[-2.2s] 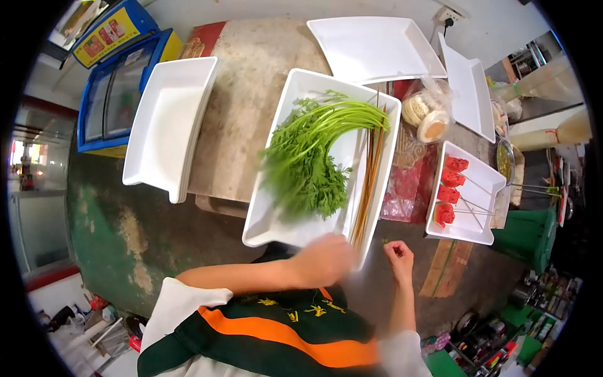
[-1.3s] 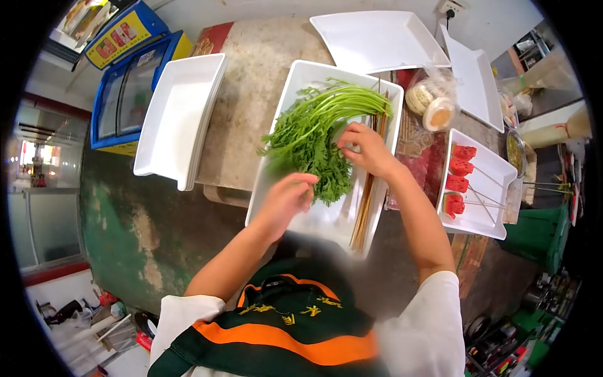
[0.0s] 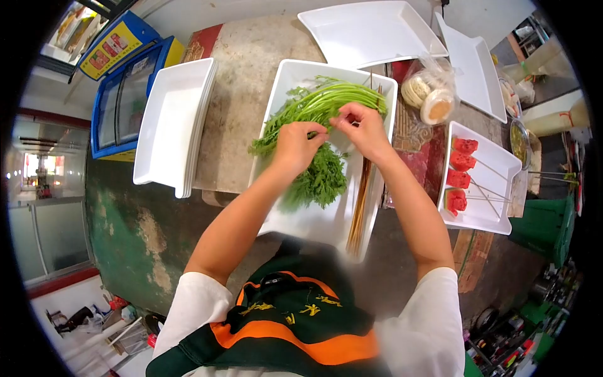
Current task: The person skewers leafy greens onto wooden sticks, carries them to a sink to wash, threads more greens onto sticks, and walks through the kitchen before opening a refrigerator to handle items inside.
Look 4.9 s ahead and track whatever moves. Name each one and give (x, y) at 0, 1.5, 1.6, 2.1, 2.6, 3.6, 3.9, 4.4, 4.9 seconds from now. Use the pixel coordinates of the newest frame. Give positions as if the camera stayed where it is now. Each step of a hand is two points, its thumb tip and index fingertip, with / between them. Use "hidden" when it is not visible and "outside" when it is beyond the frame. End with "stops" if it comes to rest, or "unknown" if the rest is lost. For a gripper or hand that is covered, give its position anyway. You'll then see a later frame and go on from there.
left hand: (325, 136)/(322, 132) (292, 200)/(293, 201) (296, 192)/(298, 189) (325, 155)/(321, 145) (292, 204)/(303, 205) (289, 211)/(300, 210) (295, 216)/(306, 222) (286, 235)/(289, 247) (287, 224)/(296, 234)
right hand: (333, 123)/(338, 119) (328, 155)/(330, 147) (330, 154)/(333, 147) (328, 155)/(330, 147) (300, 232)/(301, 222) (368, 125)/(370, 122) (305, 226)/(308, 224) (372, 133)/(377, 129) (349, 143)/(353, 145)

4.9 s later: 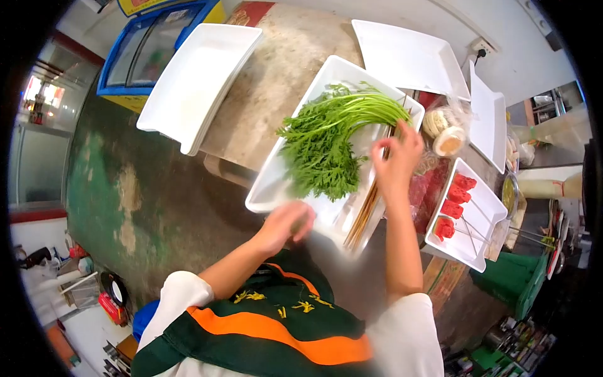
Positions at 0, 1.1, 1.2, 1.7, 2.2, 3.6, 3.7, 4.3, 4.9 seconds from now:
white rectangular tray of skewered greens: (336, 153) (336, 153) (336, 153) (336, 153) (336, 153) (338, 155) (341, 157) (253, 108) (106, 126)
left hand: (303, 206)/(309, 218) (316, 158)/(318, 155) (314, 156)/(315, 154) (325, 158)/(325, 148) (354, 149)/(353, 138) (244, 193)/(247, 190) (246, 195)/(249, 193) (115, 164)/(124, 156) (50, 154)/(52, 149)
right hand: (379, 147)/(382, 151) (339, 154)/(339, 151) (338, 153)/(337, 151) (344, 150)/(347, 147) (364, 142)/(364, 140) (382, 206)/(391, 212) (382, 208)/(390, 213) (274, 158)/(277, 136) (79, 118)/(83, 113)

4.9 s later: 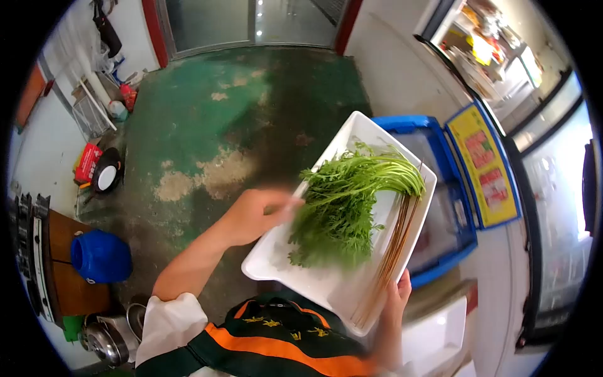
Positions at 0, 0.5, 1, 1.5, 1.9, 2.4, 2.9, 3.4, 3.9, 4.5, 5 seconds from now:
white rectangular tray of skewered greens: (345, 224) (305, 82) (312, 23) (307, 9) outside outside outside outside outside outside outside
left hand: (292, 217)/(301, 204) (256, 65)/(260, 67) (277, 1)/(281, 3) outside outside outside outside outside outside outside outside
right hand: (390, 276)/(392, 267) (341, 89)/(341, 88) (333, 21)/(334, 22) (330, 5)/(330, 7) outside outside outside outside outside outside outside

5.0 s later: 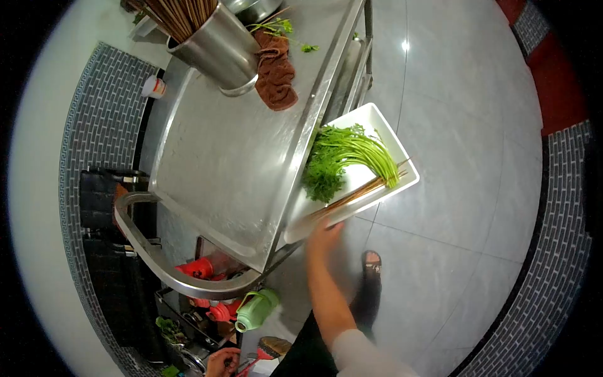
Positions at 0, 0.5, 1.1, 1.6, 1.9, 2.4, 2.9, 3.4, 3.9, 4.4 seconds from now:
white rectangular tray of skewered greens: (347, 172) (331, 179) stops
single wooden skewer: (269, 18) (269, 18) hidden hidden hidden hidden outside outside outside outside
loose leafy green sprig: (275, 28) (275, 28) (275, 28) (275, 28) (271, 23) (266, 14) outside outside outside outside
left hand: (228, 352)/(235, 348) (223, 346)/(230, 343) (241, 348)/(251, 345) (271, 250)/(283, 272) (296, 38)/(304, 47) outside (252, 14)/(242, 23) (215, 60)/(204, 72) (242, 63)/(225, 74) (220, 64)/(204, 70)
right hand: (327, 218)/(332, 220) (363, 222)/(361, 217) (348, 204)/(349, 202) (290, 12)/outside (282, 41)/(265, 19) (299, 3)/(291, 4) outside outside outside outside

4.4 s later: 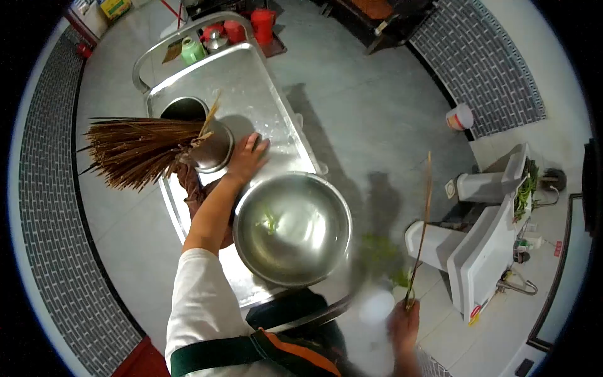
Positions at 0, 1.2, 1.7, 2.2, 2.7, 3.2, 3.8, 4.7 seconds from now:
single wooden skewer: (424, 226) (514, 204) (531, 248) (536, 267) (537, 233) (537, 200) (543, 195) hidden
loose leafy green sprig: (391, 264) (510, 233) (530, 247) (535, 261) (536, 228) (541, 210) (535, 203) hidden
left hand: (265, 159)/(267, 142) (279, 226)/(283, 226) (353, 149)/(343, 146) (536, 207)/(534, 205) (535, 208)/(537, 210) (543, 204)/(544, 206) (542, 181)/(540, 182) (531, 232)/(525, 233)
right hand: (400, 305)/(400, 306) (506, 267)/(505, 260) (523, 268)/(524, 266) (529, 271)/(529, 272) (534, 239)/(533, 239) (537, 227)/(538, 227) (537, 207)/(534, 213) (493, 293)/(491, 296)

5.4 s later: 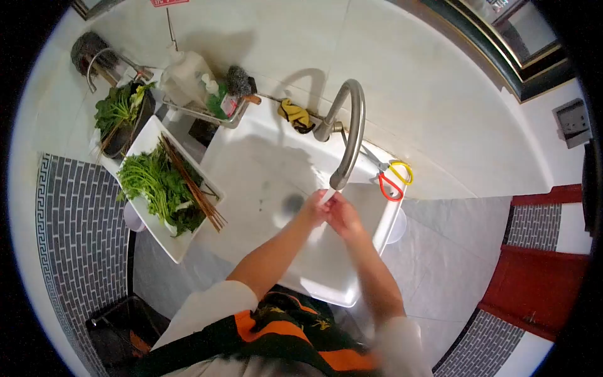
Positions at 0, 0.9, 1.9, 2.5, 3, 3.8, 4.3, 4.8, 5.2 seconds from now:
single wooden skewer: hidden (295, 187) (168, 172) hidden hidden hidden hidden hidden hidden
small round metal sink strainer: (294, 205) (294, 205) (294, 205) (294, 204) (292, 203) (201, 182) (173, 193) (221, 182) (290, 204)
left hand: (333, 197)/(336, 199) (290, 183)/(290, 180) (167, 173)/(169, 167) (169, 165)/(169, 162) (274, 213)/(269, 197) (274, 213)/(272, 209) (252, 236)/(252, 230) (174, 211)/(172, 196) (246, 226)/(248, 212)
right hand: (334, 190)/(325, 194) (311, 223)/(313, 218) (291, 217)/(289, 208) (292, 216)/(293, 211) (297, 213)/(295, 210) (208, 197)/(198, 187) (177, 185)/(175, 182) (228, 173)/(228, 171) (294, 206)/(297, 205)

